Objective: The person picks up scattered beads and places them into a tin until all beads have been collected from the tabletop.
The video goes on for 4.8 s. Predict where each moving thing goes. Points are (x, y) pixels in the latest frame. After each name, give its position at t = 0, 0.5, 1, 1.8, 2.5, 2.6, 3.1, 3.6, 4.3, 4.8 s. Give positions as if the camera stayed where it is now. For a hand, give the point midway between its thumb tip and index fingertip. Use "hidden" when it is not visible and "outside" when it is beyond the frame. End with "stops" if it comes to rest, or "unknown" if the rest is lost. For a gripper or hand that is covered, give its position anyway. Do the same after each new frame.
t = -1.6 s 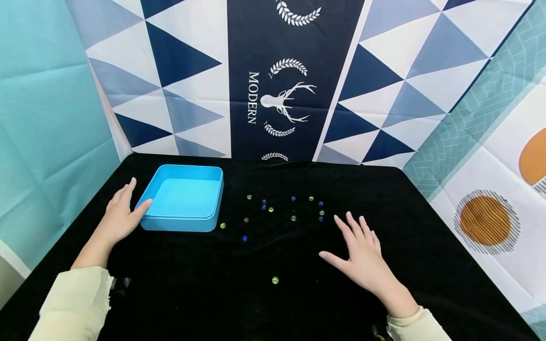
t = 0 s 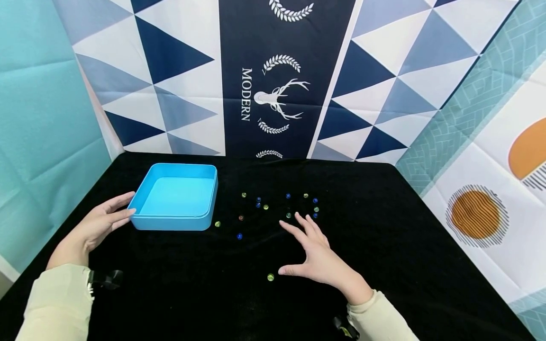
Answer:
yellow-green glass marble: (270, 278) (270, 278) (270, 278) (270, 277) (271, 246) (271, 243) (266, 230) (258, 225) (244, 221) (233, 220)
right hand: (289, 245) (278, 265) (278, 270) (277, 280) (278, 247) (278, 244) (272, 230) (265, 224) (251, 221) (238, 221)

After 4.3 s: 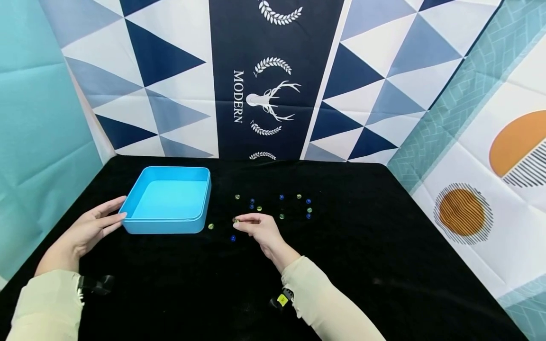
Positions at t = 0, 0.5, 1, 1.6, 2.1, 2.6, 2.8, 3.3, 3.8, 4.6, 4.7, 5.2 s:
yellow-green glass marble: (235, 222) (224, 221) (219, 220) (206, 214) (191, 207) (189, 203) (189, 203) (147, 199) stops
right hand: (244, 222) (231, 222) (226, 221) (212, 216) (196, 208) (194, 205) (194, 204) (196, 204) (203, 208) (220, 213) (221, 214) (232, 213)

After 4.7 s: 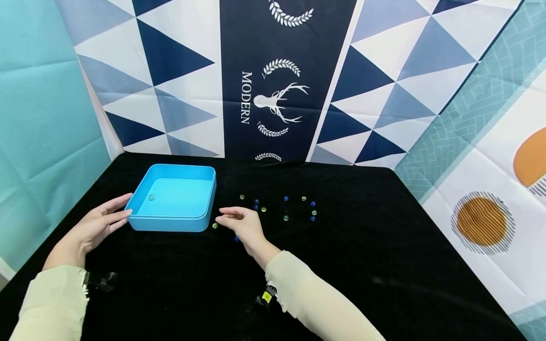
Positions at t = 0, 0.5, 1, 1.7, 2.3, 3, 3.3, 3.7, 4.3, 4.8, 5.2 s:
right hand: (227, 215) (238, 214) (250, 216) (269, 220) (288, 219) (307, 215) (314, 214) (320, 213) (322, 217) stops

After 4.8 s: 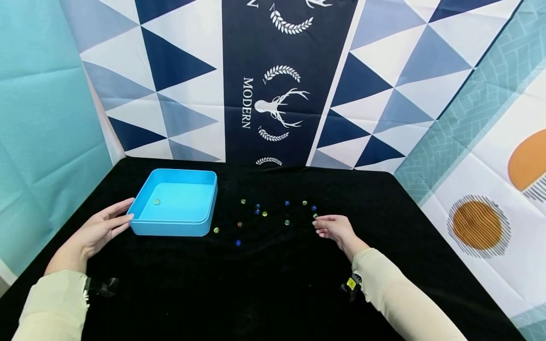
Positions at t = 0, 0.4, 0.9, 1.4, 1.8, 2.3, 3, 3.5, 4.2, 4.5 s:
dark blue glass marble: hidden hidden hidden (314, 217) (309, 214) (295, 212) (277, 210) (265, 210) (245, 210) (237, 208)
right hand: (324, 222) (322, 224) (324, 221) (323, 215) (317, 213) (303, 211) (286, 209) (274, 209) (253, 208) (245, 207)

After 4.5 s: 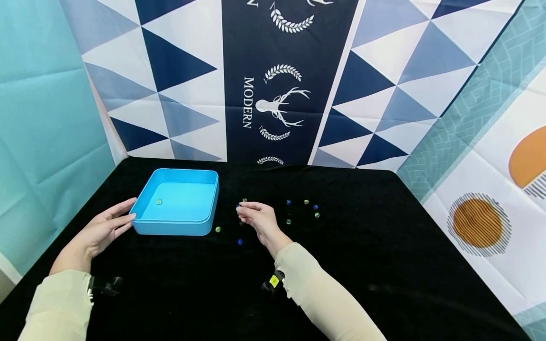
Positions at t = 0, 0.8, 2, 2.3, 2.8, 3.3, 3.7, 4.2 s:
dark blue glass marble: (239, 207) (207, 207) (144, 214) stops
right hand: (247, 206) (215, 207) (212, 208) (219, 212) (239, 221) (259, 221) (276, 219) (298, 218)

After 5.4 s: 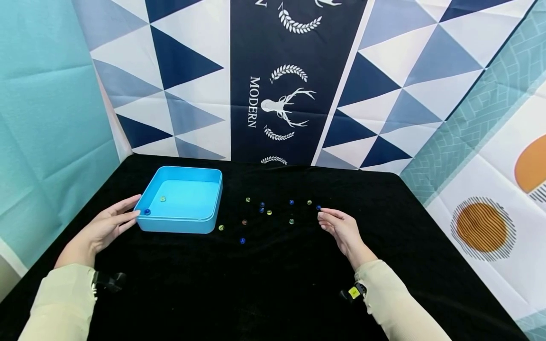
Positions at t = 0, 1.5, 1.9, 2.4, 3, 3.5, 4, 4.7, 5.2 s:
clear green glass marble: hidden (319, 216) (321, 215) (323, 213) (317, 210) (309, 209) (295, 206) (276, 205) (256, 204)
right hand: (329, 211) (328, 216) (331, 214) (333, 211) (326, 211) (318, 209) (305, 206) (286, 205) (265, 204)

